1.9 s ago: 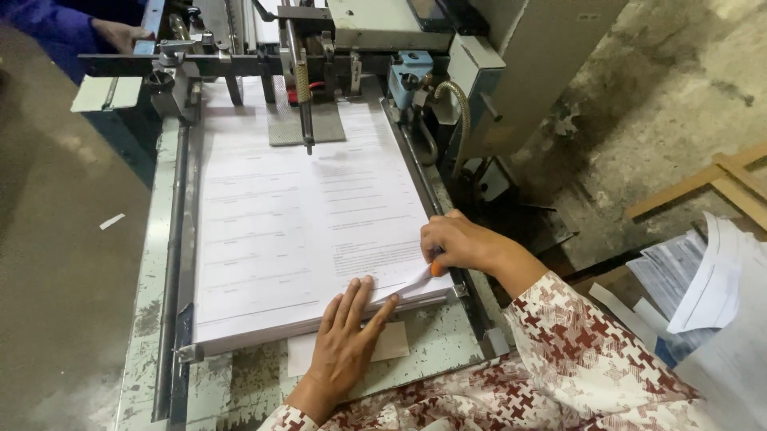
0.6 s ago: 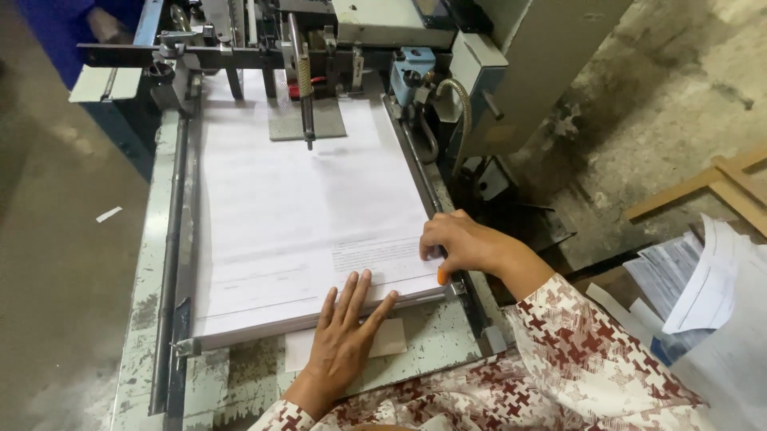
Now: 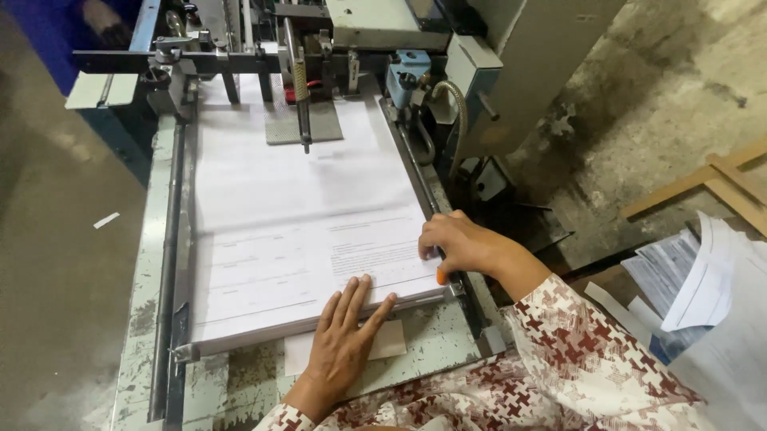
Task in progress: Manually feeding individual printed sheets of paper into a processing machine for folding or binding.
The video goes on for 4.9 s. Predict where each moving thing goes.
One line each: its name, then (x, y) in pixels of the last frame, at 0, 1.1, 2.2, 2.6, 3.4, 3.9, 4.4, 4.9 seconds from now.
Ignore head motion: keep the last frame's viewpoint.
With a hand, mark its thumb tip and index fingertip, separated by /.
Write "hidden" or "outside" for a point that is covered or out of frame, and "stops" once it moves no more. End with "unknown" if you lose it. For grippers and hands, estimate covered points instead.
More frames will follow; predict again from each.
white printed paper sheets: (302, 180) (305, 215) (306, 209) (307, 214) (307, 214) (306, 213) (306, 209) (305, 203)
right hand: (441, 286)/(429, 262) (439, 285)/(428, 262) (440, 287)/(427, 265) (431, 270)/(432, 267) (441, 283)/(429, 262) stops

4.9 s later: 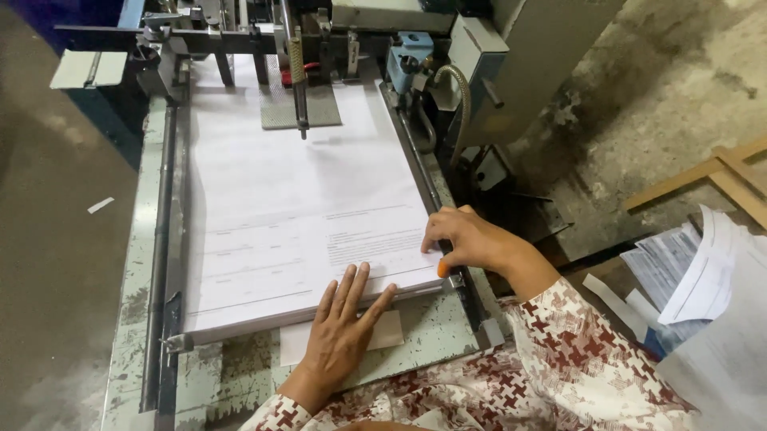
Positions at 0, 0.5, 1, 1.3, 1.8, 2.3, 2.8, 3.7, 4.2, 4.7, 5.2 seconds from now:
white printed paper sheets: (301, 192) (302, 204) (302, 202) (301, 197) (301, 203) (301, 198) (302, 205) stops
right hand: (441, 276)/(425, 257) (438, 272)/(425, 255) (437, 263)/(428, 255) (434, 271)/(424, 252) (432, 264)/(434, 259) (434, 276)/(425, 257) (428, 266)/(429, 259) (425, 269)/(436, 205) (425, 266)/(434, 209) (425, 266)/(437, 210) (426, 265)/(440, 212)

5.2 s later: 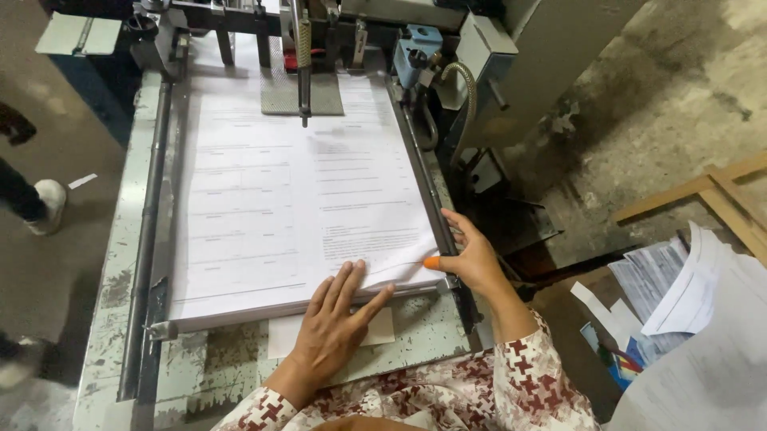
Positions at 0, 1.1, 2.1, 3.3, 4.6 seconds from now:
white printed paper sheets: (302, 194) (304, 198) (312, 198) (321, 198) (309, 212)
right hand: (426, 264)/(442, 211) (432, 269)/(446, 213) (436, 272)/(452, 220) (433, 266)/(457, 224) (431, 273)/(454, 237)

